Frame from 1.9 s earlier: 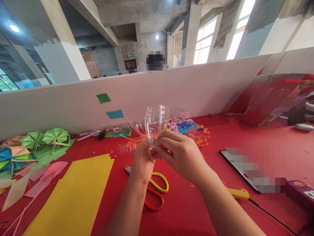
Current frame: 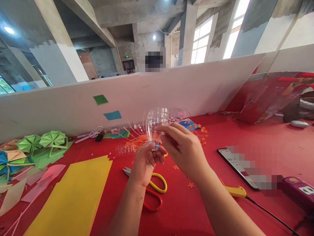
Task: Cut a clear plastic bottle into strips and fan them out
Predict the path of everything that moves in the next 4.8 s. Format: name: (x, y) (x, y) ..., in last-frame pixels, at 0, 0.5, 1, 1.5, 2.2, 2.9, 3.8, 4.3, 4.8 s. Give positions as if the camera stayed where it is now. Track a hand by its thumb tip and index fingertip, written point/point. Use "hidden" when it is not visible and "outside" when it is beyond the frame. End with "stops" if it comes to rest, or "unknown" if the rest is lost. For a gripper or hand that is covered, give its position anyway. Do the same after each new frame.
clear plastic bottle top cut into strips: (155, 128) (154, 130) (156, 129) (155, 129) (151, 126) (151, 127) (154, 129) (154, 127) (149, 126)
left hand: (155, 143)/(158, 146) (156, 143)/(158, 146) (154, 142)/(159, 145) (155, 143)/(157, 147) (151, 139)/(152, 147) (152, 141)/(153, 145) (154, 142)/(159, 144) (153, 141)/(155, 145) (150, 140)/(150, 144)
right hand: (164, 135)/(154, 131) (164, 136)/(157, 132) (165, 135)/(157, 133) (162, 139)/(161, 143) (158, 144)/(156, 155) (158, 143)/(153, 148) (164, 135)/(158, 131) (160, 139)/(160, 146) (155, 147)/(154, 158)

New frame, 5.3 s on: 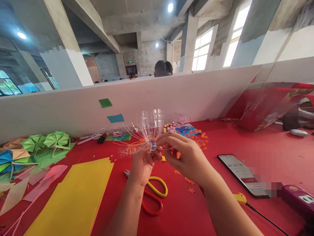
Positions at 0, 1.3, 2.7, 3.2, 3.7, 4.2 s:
clear plastic bottle top cut into strips: (152, 130) (149, 174) (156, 167) (157, 168) (154, 165) (153, 165)
left hand: (153, 143)/(155, 146) (157, 181)/(153, 171) (154, 179)/(157, 177) (156, 180)/(157, 179) (151, 176)/(151, 178) (152, 176)/(151, 179)
right hand: (167, 148)/(158, 151) (161, 182)/(155, 178) (163, 179)/(158, 176) (164, 179)/(159, 169) (157, 189)/(152, 190) (158, 188)/(151, 189)

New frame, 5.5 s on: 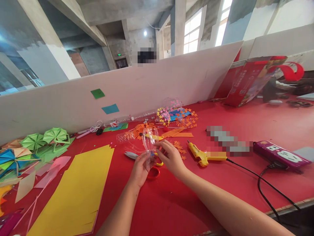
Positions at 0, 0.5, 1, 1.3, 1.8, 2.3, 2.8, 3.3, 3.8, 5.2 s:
right hand: (158, 150)/(152, 148) (156, 152)/(155, 154) (153, 157)/(149, 161) (153, 156)/(150, 160) (156, 154)/(150, 154) (157, 151)/(152, 149) (158, 152)/(152, 145) (157, 152)/(157, 154) (157, 152)/(157, 155) (155, 156)/(151, 157)

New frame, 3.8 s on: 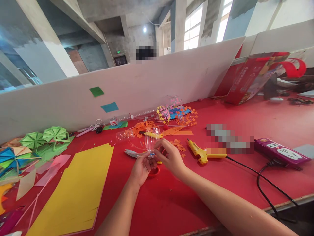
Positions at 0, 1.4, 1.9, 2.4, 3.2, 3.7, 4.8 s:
right hand: (157, 150)/(157, 153) (154, 154)/(150, 155) (157, 148)/(153, 147) (158, 148)/(151, 140) (157, 148)/(152, 145) (158, 147)/(153, 146) (156, 149)/(155, 151)

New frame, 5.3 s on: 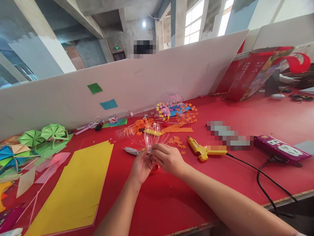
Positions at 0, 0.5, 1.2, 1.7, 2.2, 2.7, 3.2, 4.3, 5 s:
clear plastic bottle top cut into strips: (150, 139) (149, 137) (145, 139) (140, 141) (145, 146) (139, 140) (138, 140) (141, 143) (143, 148)
right hand: (153, 154)/(151, 157) (153, 154)/(149, 156) (163, 148)/(158, 149) (160, 142)/(160, 144) (154, 144)/(157, 149) (155, 143)/(156, 146) (154, 148)/(152, 147) (158, 142)/(155, 143) (164, 139)/(161, 141)

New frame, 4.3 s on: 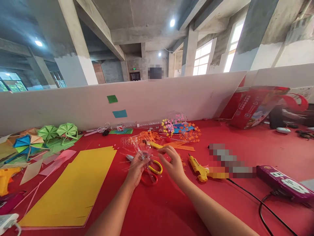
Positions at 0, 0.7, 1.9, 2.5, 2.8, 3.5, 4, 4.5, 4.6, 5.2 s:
left hand: (150, 158)/(147, 153) (151, 160)/(150, 153) (151, 161)/(152, 158) (152, 161)/(149, 157) (154, 161)/(149, 157) (156, 164)/(148, 159) (153, 161)/(146, 158) stops
right hand: (160, 154)/(157, 154) (166, 150)/(163, 152) (160, 156)/(157, 157) (165, 153)/(163, 157) (160, 156)/(158, 158) (158, 158)/(156, 155) (154, 164)/(152, 167) (151, 165)/(150, 169) (152, 164)/(151, 167) (154, 160)/(154, 162)

